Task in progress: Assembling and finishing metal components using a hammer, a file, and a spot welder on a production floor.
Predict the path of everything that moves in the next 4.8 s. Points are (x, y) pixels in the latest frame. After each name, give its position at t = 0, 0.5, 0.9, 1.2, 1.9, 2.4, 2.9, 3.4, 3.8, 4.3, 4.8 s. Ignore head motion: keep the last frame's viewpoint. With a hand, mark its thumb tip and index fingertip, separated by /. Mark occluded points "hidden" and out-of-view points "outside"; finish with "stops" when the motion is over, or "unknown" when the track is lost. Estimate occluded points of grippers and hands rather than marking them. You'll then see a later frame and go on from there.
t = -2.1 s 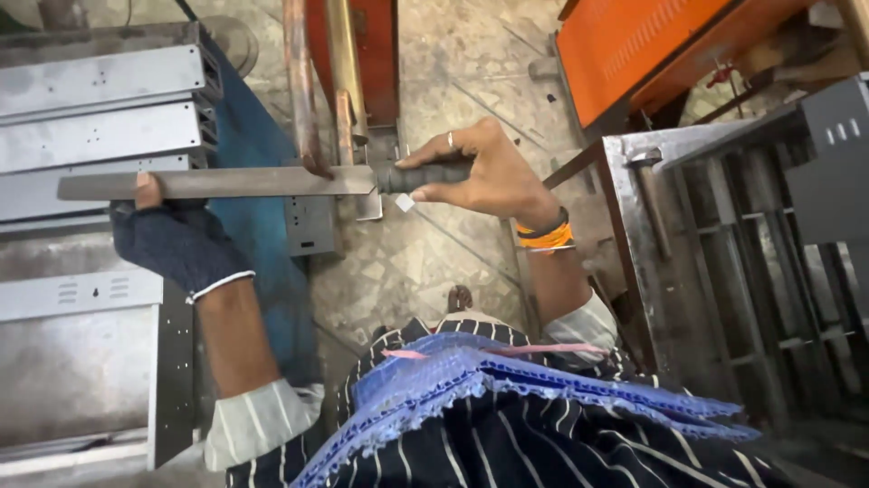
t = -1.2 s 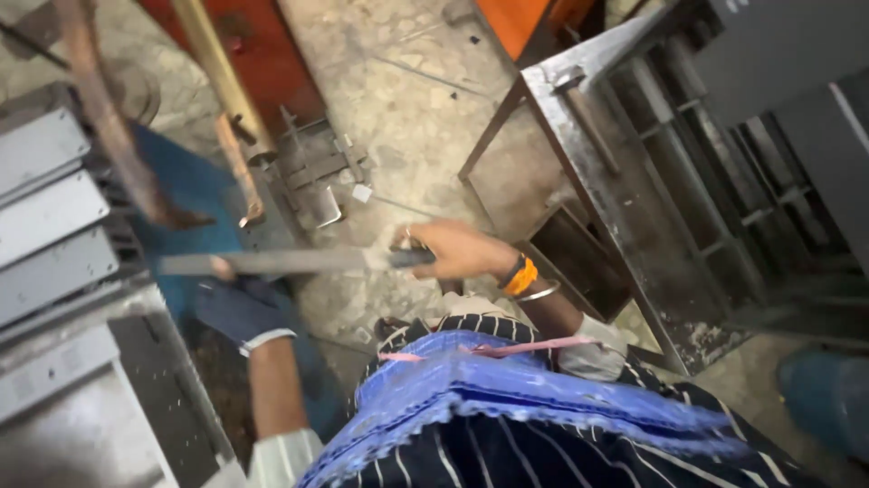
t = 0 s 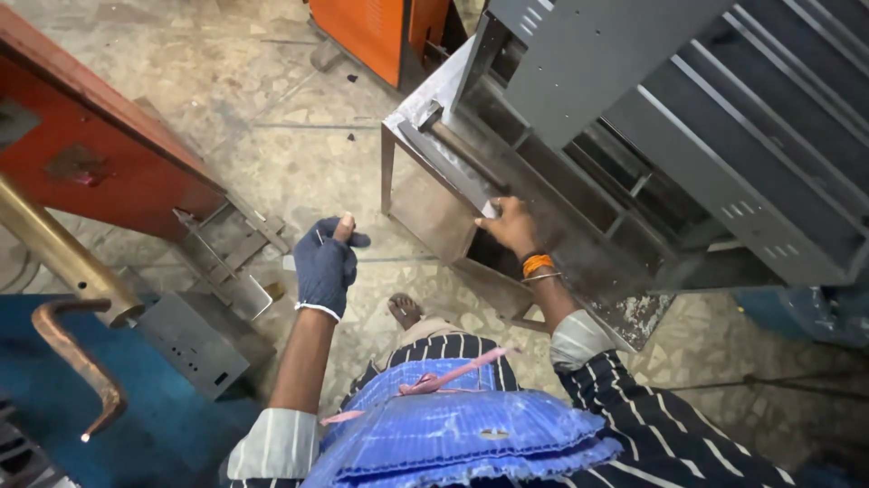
flat metal file with black handle: (458, 179) (449, 186) (419, 181) stops
small flat metal strip: hidden hidden hidden hidden hidden hidden hidden hidden (193, 415) (189, 457) outside
left hand: (346, 215)/(352, 228) (362, 211)/(342, 197) (311, 253)/(294, 238) (204, 336)/(189, 325) outside outside (164, 395)/(170, 403) (81, 400)/(145, 389) (138, 389)/(201, 392) (139, 439)/(200, 431) outside
right hand: (477, 221)/(494, 202) (479, 218)/(493, 201) (416, 206)/(417, 195) (269, 310)/(262, 299) outside outside/(133, 474) (208, 389)/(204, 373) (207, 331)/(190, 333) (187, 343)/(183, 333) (159, 403)/(156, 389) (46, 465)/(49, 453)

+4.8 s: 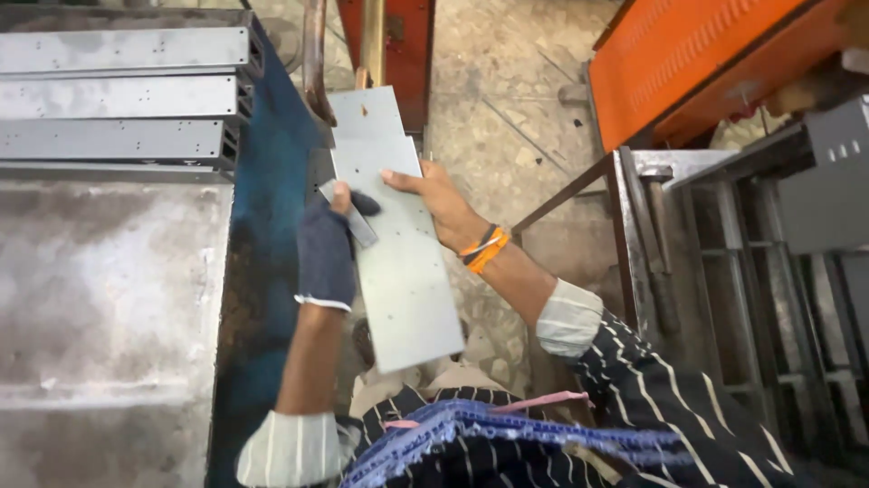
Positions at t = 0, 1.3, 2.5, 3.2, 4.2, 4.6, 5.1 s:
grey rectangular sheet-metal frame: (396, 237) (335, 245) (380, 223) (412, 241) (408, 198) (391, 188) (415, 188)
small flat metal strip: (352, 216) (339, 203) (350, 196) (370, 205) (352, 200) (355, 121) (364, 120)
left hand: (338, 189)/(368, 211) (343, 172)/(363, 203) (356, 163)/(374, 200) (376, 174)/(392, 207) (357, 173)/(373, 195) (355, 126)/(356, 125) (395, 139)/(388, 102)
right hand: (386, 177)/(374, 173) (518, 196)/(487, 135) (543, 133)/(539, 111) (529, 158)/(538, 115) (408, 215)/(445, 129) stops

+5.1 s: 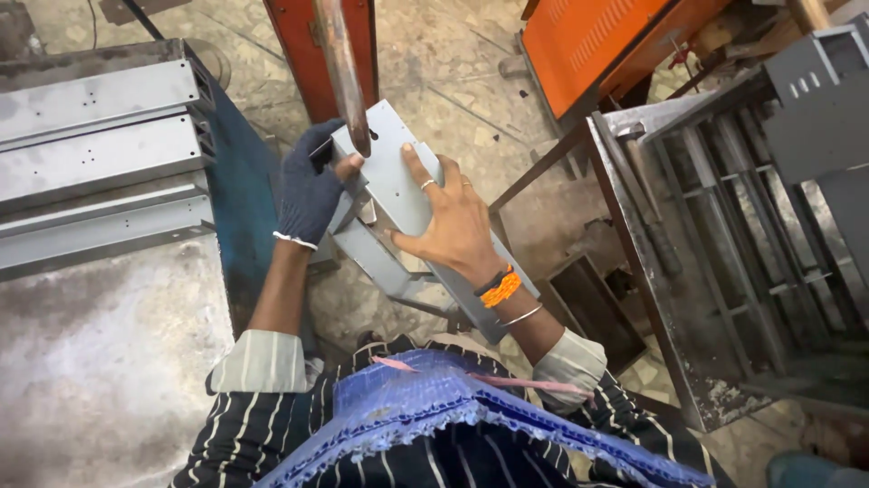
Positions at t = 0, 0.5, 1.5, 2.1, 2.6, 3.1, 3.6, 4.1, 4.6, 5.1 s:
left hand: (360, 160)/(344, 124) (364, 157)/(347, 127) (343, 146)/(338, 114) (333, 141)/(338, 123) (330, 145)/(331, 132) (340, 153)/(339, 137) (343, 157)/(342, 142) (336, 150)/(342, 144) (372, 208)/(345, 147) (390, 195)/(337, 142)
right hand: (393, 236)/(406, 143) (393, 234)/(405, 143) (387, 227)/(391, 137) (393, 231)/(391, 147) (397, 235)/(396, 154) (400, 240)/(399, 157) (404, 244)/(400, 161) stops

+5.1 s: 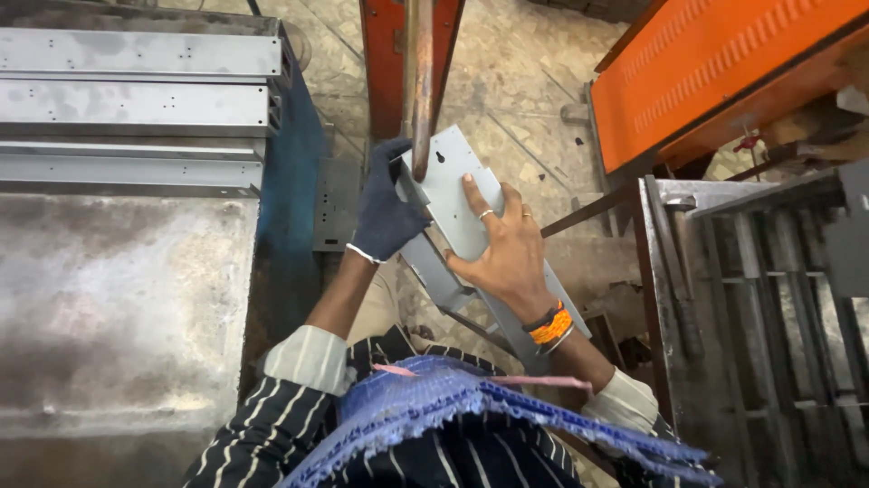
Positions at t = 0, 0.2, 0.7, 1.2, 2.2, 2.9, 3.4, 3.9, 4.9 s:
grey rectangular sheet-metal frame: (483, 251) (482, 253) (482, 253) (485, 250) (477, 254) (469, 231) (476, 241) (485, 231) (506, 229)
left hand: (445, 205)/(409, 145) (437, 189)/(408, 147) (441, 185)/(411, 146) (427, 174)/(410, 151) (436, 187)/(405, 158) (426, 162)/(392, 132) (422, 172)/(389, 144) (443, 196)/(404, 144) (441, 216)/(399, 173)
right hand: (449, 256)/(466, 176) (450, 256)/(468, 176) (442, 246)/(468, 159) (443, 245)/(462, 161) (440, 250)/(484, 158) (431, 229)/(467, 133) (431, 239)/(461, 144) (453, 233)/(475, 138) (468, 241)/(472, 149)

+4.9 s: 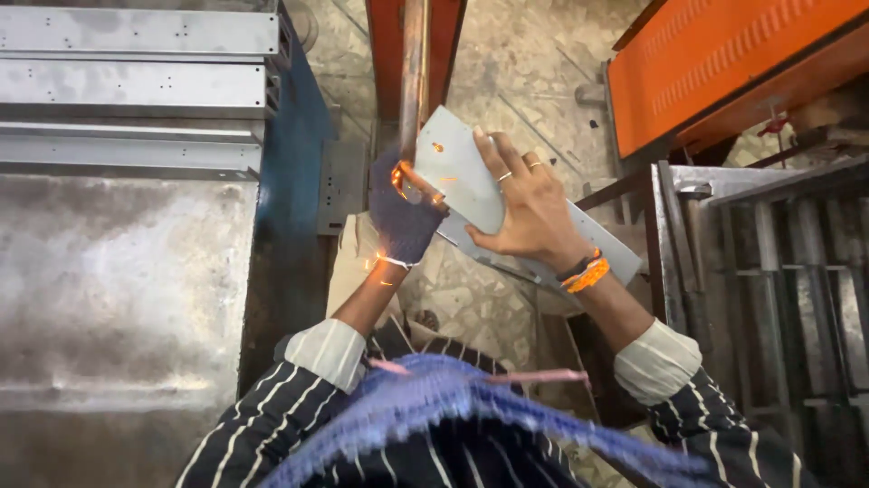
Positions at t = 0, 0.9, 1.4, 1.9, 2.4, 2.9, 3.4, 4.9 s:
grey rectangular sheet-metal frame: (513, 217) (468, 243) (487, 257) (495, 272) (485, 267) (502, 258) (483, 246) (437, 247)
small flat metal strip: (424, 186) (426, 192) (428, 196) (426, 213) hidden hidden hidden hidden
small flat metal strip: hidden hidden hidden hidden (365, 164) (363, 174) (389, 166) hidden
left hand: (445, 200)/(401, 153) (443, 194)/(433, 137) (439, 217)/(421, 156) (411, 218)/(414, 196) (357, 181)/(365, 187) (358, 190)/(370, 200) (383, 188)/(386, 194) (364, 218)/(370, 191)
right hand: (472, 229)/(480, 130) (450, 237)/(521, 153) (456, 258)/(528, 169) (454, 267)/(511, 180) (496, 309)/(600, 193) (587, 309)/(665, 175) (625, 300)/(665, 173) (438, 263)/(449, 238)

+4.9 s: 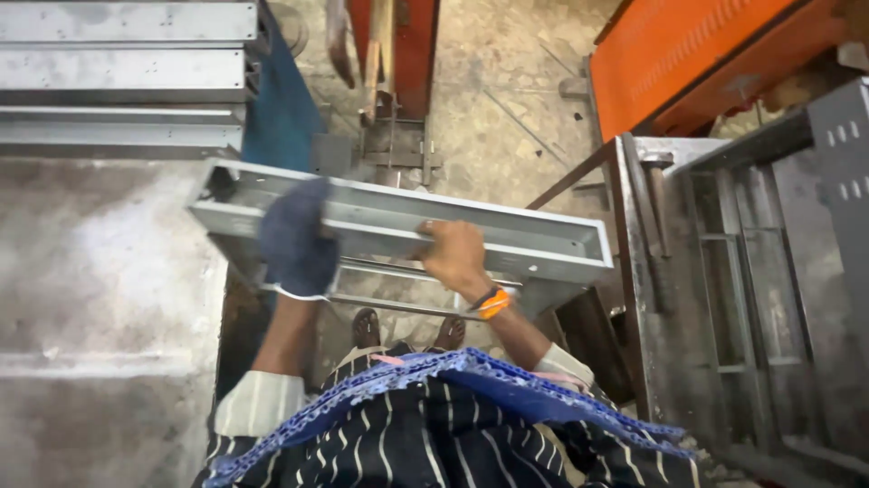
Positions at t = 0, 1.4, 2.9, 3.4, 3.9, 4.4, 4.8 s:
grey rectangular sheet-metal frame: (405, 244) (316, 297) (332, 195) (335, 217) (346, 214) stops
small flat metal strip: hidden (322, 195) (305, 101) (342, 190) (444, 147) (424, 122) (417, 115)
left hand: (320, 211)/(324, 185) (309, 204)/(331, 224) (293, 112)/(312, 135) (323, 195)/(328, 181) (349, 156)/(333, 115) stops
right hand: (406, 258)/(417, 235) (405, 282)/(418, 221) (369, 170)/(393, 76) (379, 207)/(399, 178) (450, 154)/(449, 148) (426, 121)/(418, 108) (409, 110)/(397, 102)

